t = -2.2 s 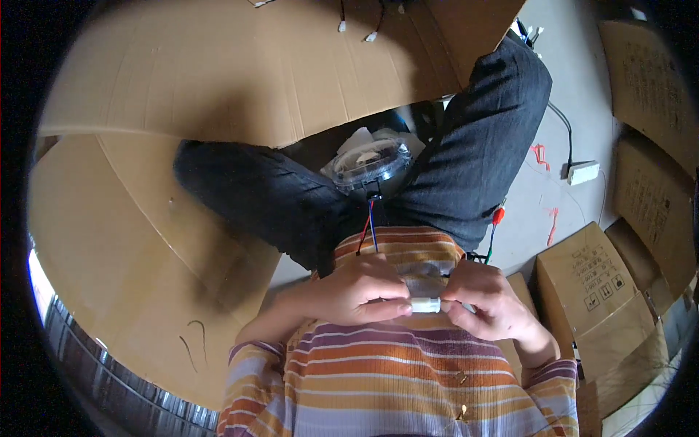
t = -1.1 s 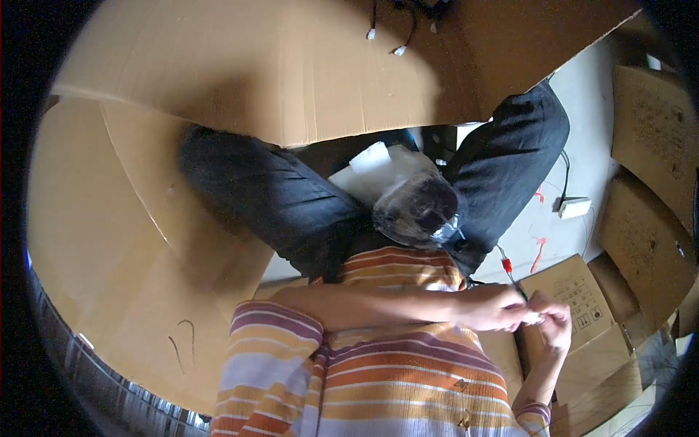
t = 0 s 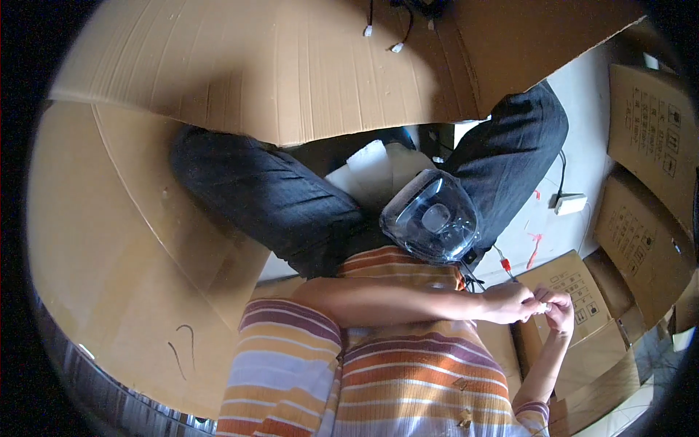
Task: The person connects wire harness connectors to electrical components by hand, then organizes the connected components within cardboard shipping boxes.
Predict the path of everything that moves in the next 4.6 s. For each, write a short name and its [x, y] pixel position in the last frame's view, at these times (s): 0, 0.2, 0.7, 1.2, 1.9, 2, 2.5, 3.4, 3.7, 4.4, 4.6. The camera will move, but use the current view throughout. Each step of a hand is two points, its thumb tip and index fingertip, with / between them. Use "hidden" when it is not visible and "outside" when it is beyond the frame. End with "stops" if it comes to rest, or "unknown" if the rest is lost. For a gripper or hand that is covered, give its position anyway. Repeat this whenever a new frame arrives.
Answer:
round black lamp with clear lens and wires: [430, 216] [432, 216] [434, 204] [451, 211] [443, 202] [438, 203] [435, 202] [574, 192] hidden hidden hidden
test lead with white connector and red clips: [546, 307] [550, 316] [545, 327] [545, 336] [532, 333] [534, 335] [538, 337] [602, 226] [567, 178] [557, 212] [551, 202]
left hand: [546, 307]/[521, 319] [544, 319]/[521, 326] [526, 319]/[511, 328] [519, 329]/[503, 333] [516, 332]/[506, 326] [520, 332]/[511, 327] [521, 334]/[506, 327] [417, 60]/[408, 53] [409, 61]/[393, 50] [390, 55]/[387, 58] [382, 55]/[380, 59]
right hand: [546, 309]/[539, 311] [549, 319]/[543, 320] [551, 332]/[545, 329] [552, 337]/[548, 338] [536, 337]/[536, 339] [538, 338]/[536, 339] [547, 340]/[547, 337] [604, 237]/[599, 238] [569, 174]/[563, 174] [558, 213]/[554, 216] [557, 209]/[553, 214]

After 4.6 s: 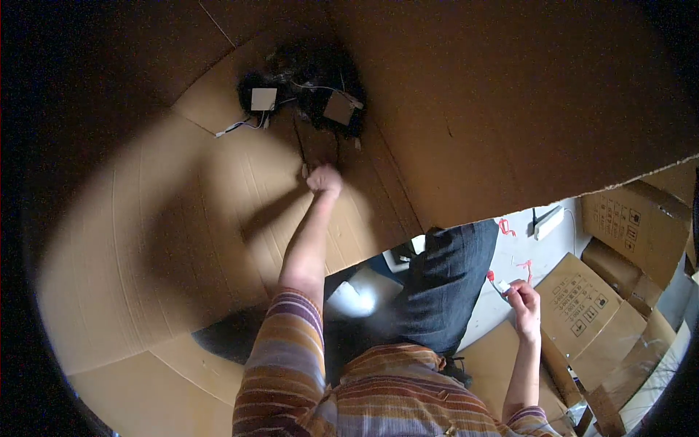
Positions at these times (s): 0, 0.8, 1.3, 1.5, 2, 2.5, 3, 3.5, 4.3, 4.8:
round black lamp with clear lens and wires: [311, 66] [369, 301] [383, 327] [388, 332] [368, 326] [359, 317] [383, 319] [396, 316] [397, 318] [406, 332]
test lead with white connector and red clips: [503, 286] [468, 379] [440, 396] [440, 394] [474, 372] [498, 360] [410, 304] [447, 335] [475, 375] [478, 400]
left hand: [331, 170]/[331, 173] [379, 337]/[400, 321] [404, 389]/[407, 386] [409, 390]/[410, 389] [449, 382]/[445, 379] [450, 393]/[447, 390] [471, 406]/[467, 402] [434, 384]/[433, 380] [446, 364]/[450, 363] [449, 383]/[456, 378]
right hand: [510, 290]/[507, 296] [474, 382]/[475, 378] [450, 397]/[448, 394] [450, 395]/[451, 392] [476, 375]/[479, 375] [496, 362]/[493, 364] [418, 305]/[418, 306] [449, 336]/[446, 335] [477, 378]/[475, 375] [479, 403]/[475, 398]

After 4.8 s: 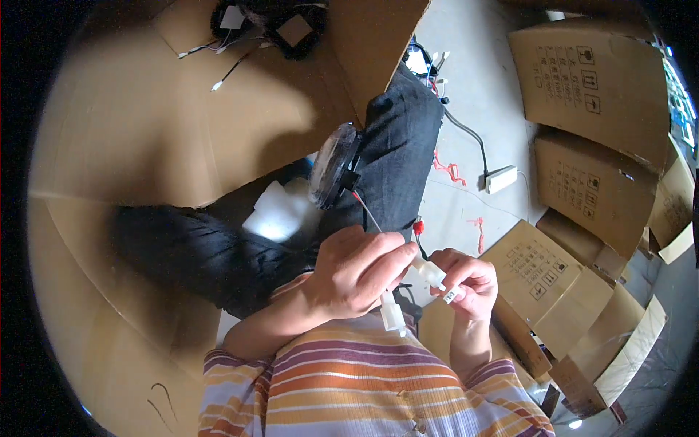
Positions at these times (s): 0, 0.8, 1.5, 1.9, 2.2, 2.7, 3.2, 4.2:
round black lamp with clear lens and wires: [336, 166] [338, 167] [348, 166] [338, 168] [341, 169] [339, 169] [338, 176] [361, 199]
test lead with white connector and red clips: [451, 294] [466, 274] [470, 278] [461, 272] [467, 268] [480, 287] [413, 273] [419, 292]
left hand: [402, 265]/[412, 245] [417, 272]/[428, 250] [421, 267]/[432, 247] [419, 268]/[428, 251] [429, 268]/[437, 249] [401, 259]/[410, 251] [405, 281]/[407, 266] [412, 275]/[413, 284]
right hand: [454, 298]/[446, 293] [469, 282]/[471, 281] [478, 283]/[478, 287] [471, 281]/[472, 286] [479, 275]/[479, 280] [482, 294]/[471, 295] [423, 283]/[417, 281] [433, 307]/[430, 298]

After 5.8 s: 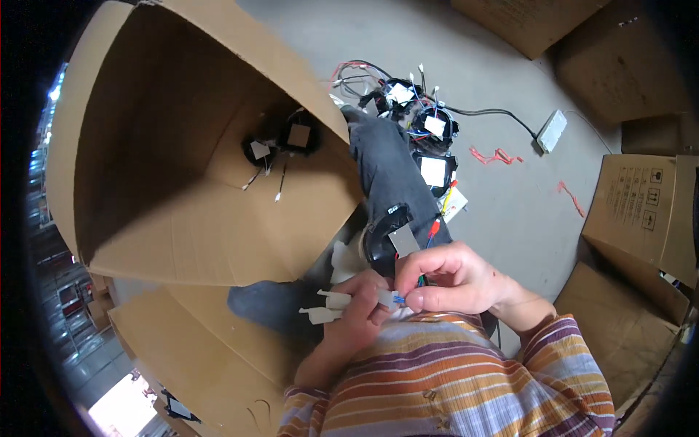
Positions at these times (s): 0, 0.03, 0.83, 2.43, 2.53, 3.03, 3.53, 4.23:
round black lamp with clear lens and wires: [391, 239] [392, 239] [418, 245] [185, 411] stops
round black lamp with clear lens and wires: [298, 135] [298, 135] [298, 135] [298, 135] [298, 135] [302, 155] [305, 176] [319, 231]
test lead with white connector and red clips: [393, 299] [395, 300] [406, 293] [391, 273] [395, 252] [399, 217] [390, 211] [365, 267]
left hand: [378, 288]/[386, 300] [378, 287]/[387, 299] [387, 289]/[396, 292] [135, 379]/[126, 373] [174, 266]/[170, 260] [315, 149]/[313, 146] [301, 157]/[299, 153] [311, 227]/[310, 215]
right hand: [412, 301]/[400, 298] [414, 300]/[402, 298] [427, 298]/[432, 292] [401, 275]/[400, 276] [407, 255]/[407, 257] [408, 220]/[403, 218] [401, 211]/[396, 210] [375, 267]/[376, 266]

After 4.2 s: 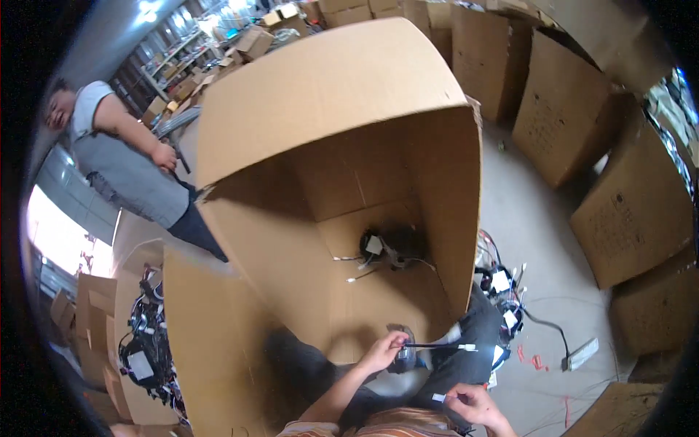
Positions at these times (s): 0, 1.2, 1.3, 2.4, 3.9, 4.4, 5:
round black lamp with clear lens and wires: [401, 350] [377, 355] [376, 354] [379, 358] [406, 367] [396, 352] [401, 351]
test lead with white connector and red clips: [440, 398] [417, 388] [417, 387] [419, 383] [432, 378] [440, 388] [439, 393]
left hand: [402, 345]/[407, 337] [405, 380]/[413, 356] [405, 379]/[412, 356] [414, 375]/[418, 354] [396, 366]/[403, 365] [393, 379]/[397, 377] [396, 380]/[399, 383]
right hand: [448, 401]/[447, 400] [425, 393]/[425, 391] [426, 392]/[426, 390] [428, 387]/[429, 388] [439, 385]/[440, 385] [451, 391]/[449, 390] [450, 393]/[449, 392]

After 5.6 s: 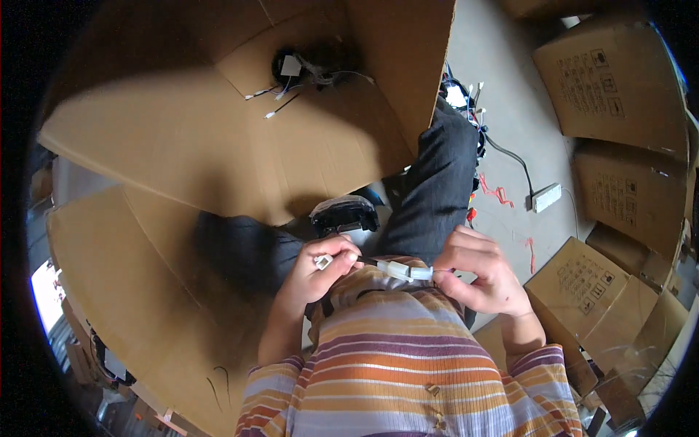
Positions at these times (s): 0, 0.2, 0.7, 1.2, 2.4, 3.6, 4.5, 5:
round black lamp with clear lens and wires: [344, 216] [343, 219] [340, 235] [340, 238] [335, 243] [334, 232] [335, 224] [383, 182]
test lead with white connector and red clips: [422, 273] [417, 272] [422, 301] [383, 328] [372, 319] [375, 327] [390, 312] [403, 290]
left hand: [355, 256]/[357, 262] [361, 263]/[363, 269] [375, 303]/[375, 301] [365, 340]/[362, 339] [331, 335]/[332, 338] [357, 332]/[351, 331] [339, 325]/[339, 322] [409, 267]/[426, 260]
right hand: [442, 276]/[442, 273] [437, 275]/[438, 273] [438, 301]/[439, 296] [395, 329]/[397, 325] [388, 321]/[383, 318] [388, 328]/[384, 324] [406, 316]/[401, 313] [412, 291]/[410, 282]

